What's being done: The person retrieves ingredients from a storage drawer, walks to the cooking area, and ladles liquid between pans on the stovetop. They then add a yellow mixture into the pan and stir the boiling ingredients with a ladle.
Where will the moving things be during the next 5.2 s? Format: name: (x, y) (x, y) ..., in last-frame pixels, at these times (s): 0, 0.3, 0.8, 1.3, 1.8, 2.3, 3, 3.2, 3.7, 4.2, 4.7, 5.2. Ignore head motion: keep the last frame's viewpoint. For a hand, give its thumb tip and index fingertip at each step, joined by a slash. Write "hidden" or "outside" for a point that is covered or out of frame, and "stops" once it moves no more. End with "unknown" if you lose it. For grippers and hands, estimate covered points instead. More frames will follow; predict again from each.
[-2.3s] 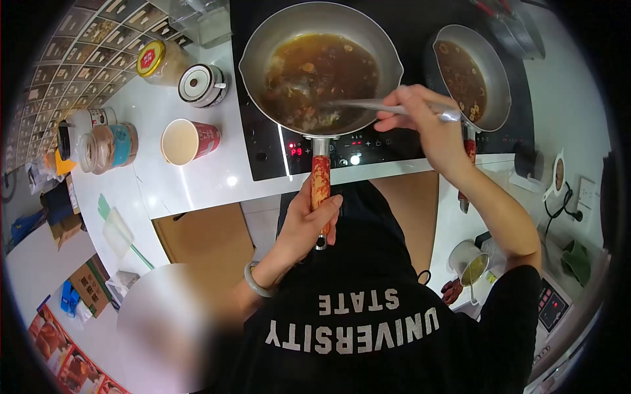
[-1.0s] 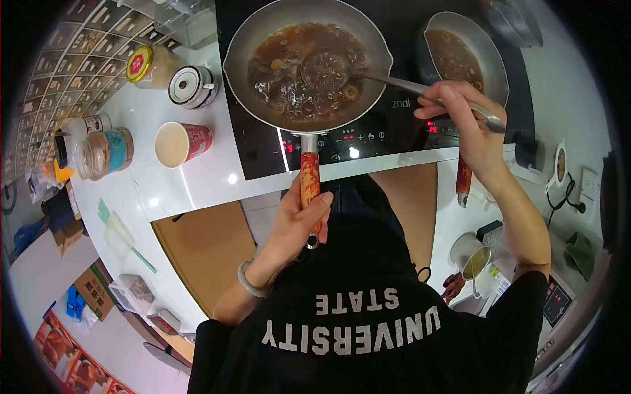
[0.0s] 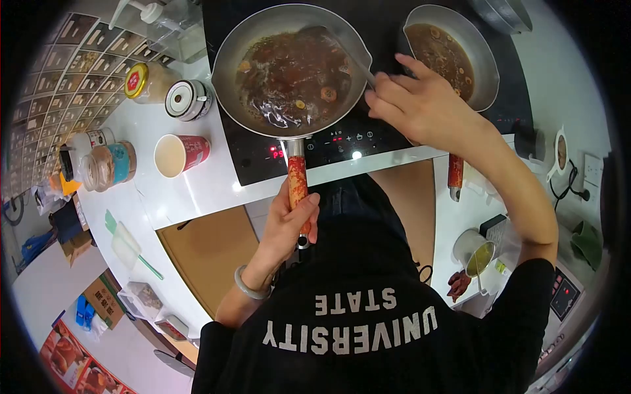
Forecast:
long-handled metal ladle: (357, 63) (376, 102) (511, 108) (489, 77) (518, 111) (517, 78) (506, 110) (501, 121) (500, 76) (493, 108) (408, 67) (303, 74)
left hand: (316, 194)/(311, 180) (315, 196)/(309, 178) (294, 208)/(253, 177) (448, 193)/(425, 154) (469, 169)/(457, 159) (471, 169)/(459, 159) (471, 169)/(457, 157) (471, 170)/(457, 157) (468, 172)/(451, 148) (467, 172)/(439, 147) (274, 217)/(253, 192) (311, 196)/(315, 175)
right hand: (386, 112)/(376, 96) (396, 126)/(391, 116) (519, 174)/(524, 157) (503, 118)/(500, 106) (529, 141)/(531, 133) (532, 105)/(527, 98) (527, 161)/(529, 147) (522, 167)/(522, 155) (514, 111)/(513, 103) (510, 145)/(512, 134) (473, 163)/(475, 142) (355, 117)/(331, 104)

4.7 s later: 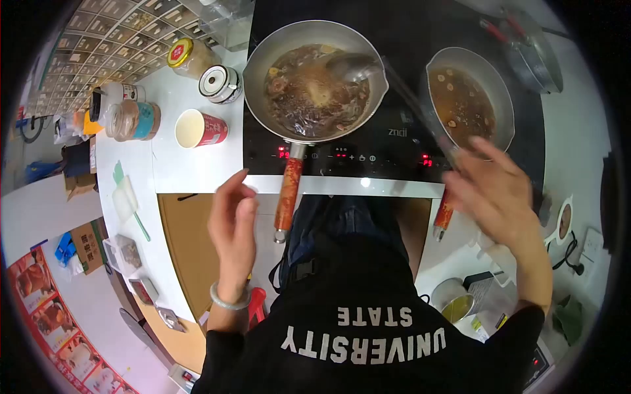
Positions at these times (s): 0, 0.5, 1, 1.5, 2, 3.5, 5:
long-handled metal ladle: (406, 97) (319, 87) (361, 102) (326, 85) (312, 84) (365, 87) (330, 113)
left hand: (258, 203)/(248, 177) (299, 197)/(310, 181) (299, 196)/(310, 178) (298, 196)/(306, 190) unknown
right hand: (453, 200)/(456, 177) (354, 134)/(335, 118) (385, 163)/(381, 139) (376, 110)/(367, 107) (321, 128)/(316, 113) (388, 136)/(378, 117) (371, 100)/(357, 111)

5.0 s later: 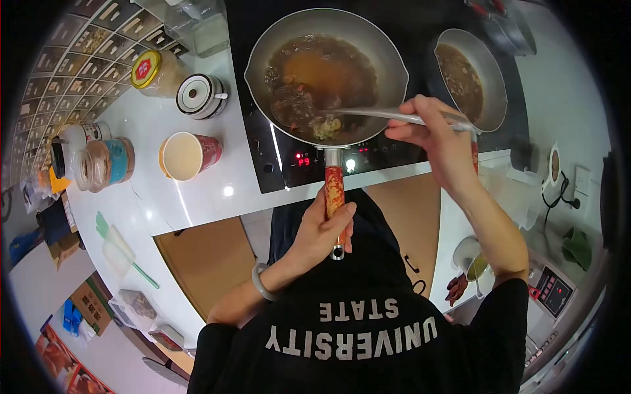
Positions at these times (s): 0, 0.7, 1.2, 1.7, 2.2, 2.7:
long-handled metal ladle: (375, 113) (391, 87) (374, 111) (364, 83) (386, 119) (379, 67)
left hand: (354, 206)/(346, 188) (408, 313)/(430, 314) (276, 231)/(282, 217) (349, 214)/(351, 198) (348, 214)/(350, 193) (348, 214)/(349, 193)
right hand: (421, 98)/(401, 108) (412, 137)/(407, 123) (429, 109)/(409, 117) (375, 124)/(374, 109) (434, 109)/(414, 115) (421, 115)/(402, 99)

